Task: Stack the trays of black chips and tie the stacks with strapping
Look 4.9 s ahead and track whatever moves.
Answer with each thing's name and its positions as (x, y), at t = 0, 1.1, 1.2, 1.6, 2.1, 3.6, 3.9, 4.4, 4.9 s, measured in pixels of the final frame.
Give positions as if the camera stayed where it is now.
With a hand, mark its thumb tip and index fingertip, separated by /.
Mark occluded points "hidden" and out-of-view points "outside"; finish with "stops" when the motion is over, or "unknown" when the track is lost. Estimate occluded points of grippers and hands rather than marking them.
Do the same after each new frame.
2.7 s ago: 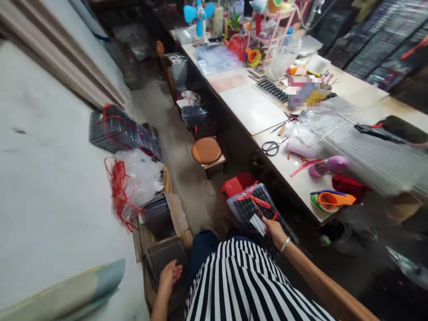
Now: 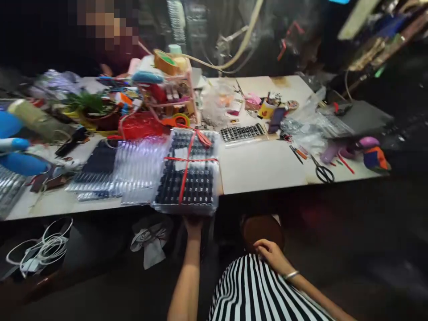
red strapping: (188, 160) (190, 156) (190, 156) (190, 156) (190, 156) (199, 157) (199, 166) (197, 137) (193, 137)

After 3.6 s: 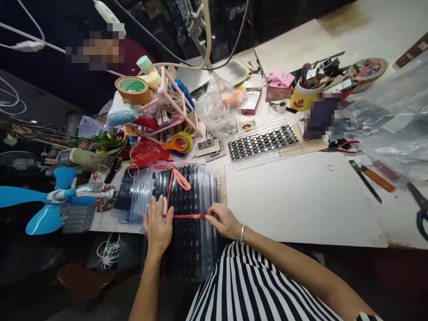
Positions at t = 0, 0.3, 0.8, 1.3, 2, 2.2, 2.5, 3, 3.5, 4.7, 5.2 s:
red strapping: (182, 215) (183, 226) (179, 187) (179, 181) (171, 168) (134, 157) (159, 189) (170, 175) (167, 171) hidden hidden
left hand: (171, 208)/(161, 197) (171, 209)/(161, 195) (167, 178)/(169, 171) (170, 180)/(161, 169) (171, 180)/(167, 172) (171, 178)/(173, 172) (169, 178)/(173, 173) (174, 174)/(173, 173) (175, 174)/(173, 173) unknown
right hand: (206, 217)/(210, 220) (206, 231)/(211, 235) (184, 177)/(183, 179) (164, 172)/(174, 173) unknown

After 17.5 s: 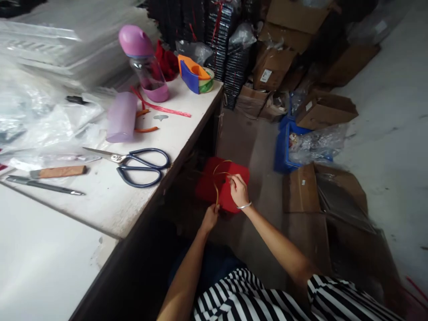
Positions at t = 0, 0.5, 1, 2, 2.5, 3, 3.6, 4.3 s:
yellow strapping: (217, 183) (216, 180) (217, 180) (215, 196) hidden hidden hidden hidden

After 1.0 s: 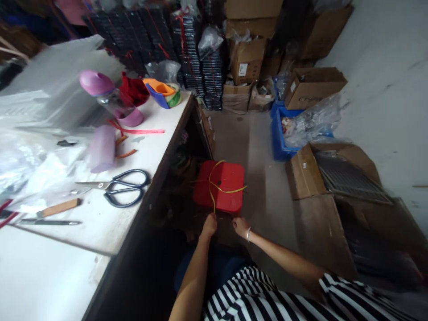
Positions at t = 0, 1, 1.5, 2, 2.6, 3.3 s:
yellow strapping: (211, 183) (208, 199) hidden hidden hidden hidden
right hand: (229, 218)/(230, 214) (211, 190)/(207, 186) unknown

